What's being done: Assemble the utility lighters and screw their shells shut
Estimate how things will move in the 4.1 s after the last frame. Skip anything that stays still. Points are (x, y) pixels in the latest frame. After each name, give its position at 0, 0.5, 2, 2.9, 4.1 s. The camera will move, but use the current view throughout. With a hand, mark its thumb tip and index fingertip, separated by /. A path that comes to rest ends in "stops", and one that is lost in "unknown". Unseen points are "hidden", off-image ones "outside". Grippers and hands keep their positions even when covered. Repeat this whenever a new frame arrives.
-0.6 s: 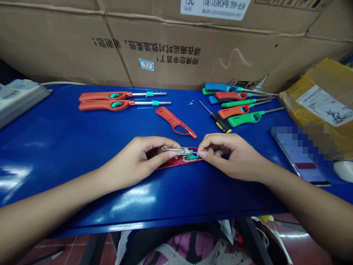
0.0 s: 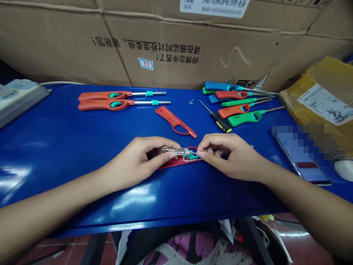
right hand: (199, 155)/(200, 159) (198, 155)/(199, 158) (197, 155)/(196, 158) (196, 154)/(195, 158) (196, 153)/(193, 155)

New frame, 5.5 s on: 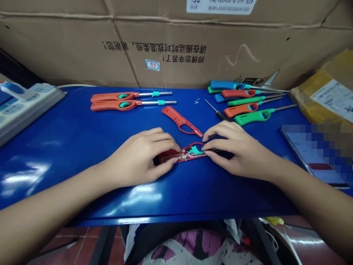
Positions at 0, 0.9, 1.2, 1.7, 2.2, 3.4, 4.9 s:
red utility lighter body with metal nozzle: (188, 154) (188, 154) (188, 154) (188, 151) (187, 150) (188, 147) (189, 147)
red lighter shell cover: (180, 120) (180, 120) (180, 120) (180, 120) (180, 120) (181, 124) (187, 143)
left hand: (177, 158)/(182, 155) (176, 159)/(180, 155) (174, 161)/(182, 156) (175, 162)/(192, 157) (170, 158)/(179, 153) (163, 155)/(168, 152) (176, 154)/(180, 141)
right hand: (209, 152)/(203, 152) (209, 153)/(210, 154) (208, 152)/(211, 154) (208, 159)/(199, 158) (209, 154)/(201, 155) (214, 136)/(201, 130) (203, 149)/(197, 134)

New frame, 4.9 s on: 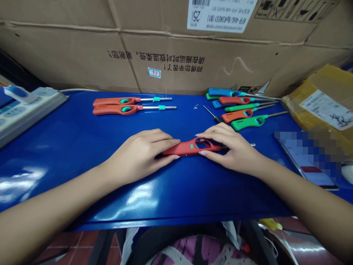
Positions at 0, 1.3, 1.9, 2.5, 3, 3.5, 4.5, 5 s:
red utility lighter body with metal nozzle: (189, 150) (189, 150) (191, 150) (191, 154) (191, 150) (190, 149) (184, 146) (182, 145)
red lighter shell cover: (188, 146) (187, 147) (190, 147) (189, 153) (190, 149) (189, 149) (183, 146) (180, 145)
left hand: (177, 157)/(181, 144) (174, 154)/(180, 143) (178, 155)/(178, 147) (181, 160)/(182, 154) (177, 155)/(179, 149) (177, 135)/(186, 141) (174, 148)/(178, 142) (176, 153)/(180, 147)
right hand: (203, 152)/(196, 138) (201, 153)/(193, 142) (204, 151)/(200, 149) (201, 157)/(197, 151) (207, 152)/(212, 150) (205, 165)/(197, 143) (210, 153)/(210, 155) (210, 149)/(207, 146)

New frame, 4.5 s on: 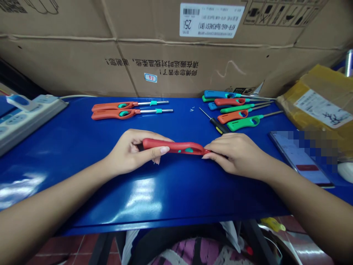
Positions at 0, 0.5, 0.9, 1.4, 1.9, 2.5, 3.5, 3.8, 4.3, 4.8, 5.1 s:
red utility lighter body with metal nozzle: (180, 148) (178, 148) (175, 146) (164, 136) (177, 148) (179, 153) (186, 147) (187, 150) (191, 150) (193, 152) (194, 152)
red lighter shell cover: (178, 148) (176, 148) (173, 146) (162, 136) (175, 148) (177, 153) (184, 148) (185, 150) (189, 150) (191, 152) (192, 152)
left hand: (169, 150)/(174, 144) (172, 155)/(176, 150) (171, 152)/(169, 153) (161, 136)/(156, 147) (174, 143)/(169, 165) (178, 152)/(170, 169) (171, 155)/(177, 141) (171, 158)/(177, 144) (175, 161)/(180, 146) stops
right hand: (205, 154)/(206, 156) (205, 151)/(203, 147) (208, 147)/(203, 146) (216, 137)/(213, 134) (207, 150)/(202, 146) (206, 156)/(205, 154) (211, 144)/(213, 143) (214, 151)/(202, 142) (219, 132)/(218, 125) (214, 129)/(212, 122) (216, 124)/(214, 119)

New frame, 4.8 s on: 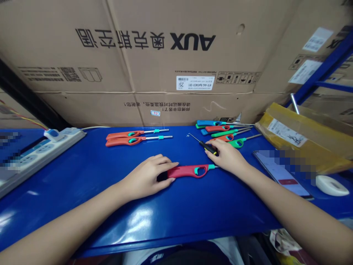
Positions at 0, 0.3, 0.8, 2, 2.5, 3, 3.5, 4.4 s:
red utility lighter body with metal nozzle: (191, 171) (192, 171) (198, 176) stops
red lighter shell cover: (189, 172) (190, 172) (196, 176) stops
black and yellow screwdriver: (206, 146) (208, 144) (217, 138) (195, 151) (194, 153) (192, 154) (192, 155) (190, 160)
small silver screw: (188, 135) (188, 135) (197, 165) (170, 167) (170, 167) (170, 169) (171, 170) (170, 175)
left hand: (174, 179)/(181, 165) (175, 180)/(181, 165) (183, 188)/(187, 171) (172, 169)/(171, 170) (171, 169)/(171, 171) (171, 171)/(171, 173) (171, 171)/(171, 174) (177, 177)/(177, 173)
right hand: (208, 151)/(205, 145) (208, 147)/(206, 143) (225, 117)/(221, 123) (207, 139)/(203, 142) (209, 142)/(205, 143) (207, 145)/(204, 144) (208, 146)/(203, 145) (201, 154)/(199, 149)

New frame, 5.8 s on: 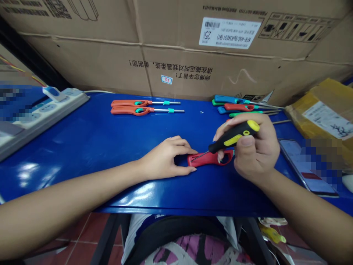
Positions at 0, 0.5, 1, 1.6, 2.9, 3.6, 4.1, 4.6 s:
black and yellow screwdriver: (224, 142) (225, 142) (223, 141) (219, 143) (223, 150) (222, 148) (225, 156) hidden
right hand: (240, 137)/(231, 126) (242, 136)/(232, 124) (229, 138)/(237, 117) (222, 147)/(225, 117) (215, 155)/(219, 126) (229, 153)/(225, 125) (223, 155)/(219, 143) unknown

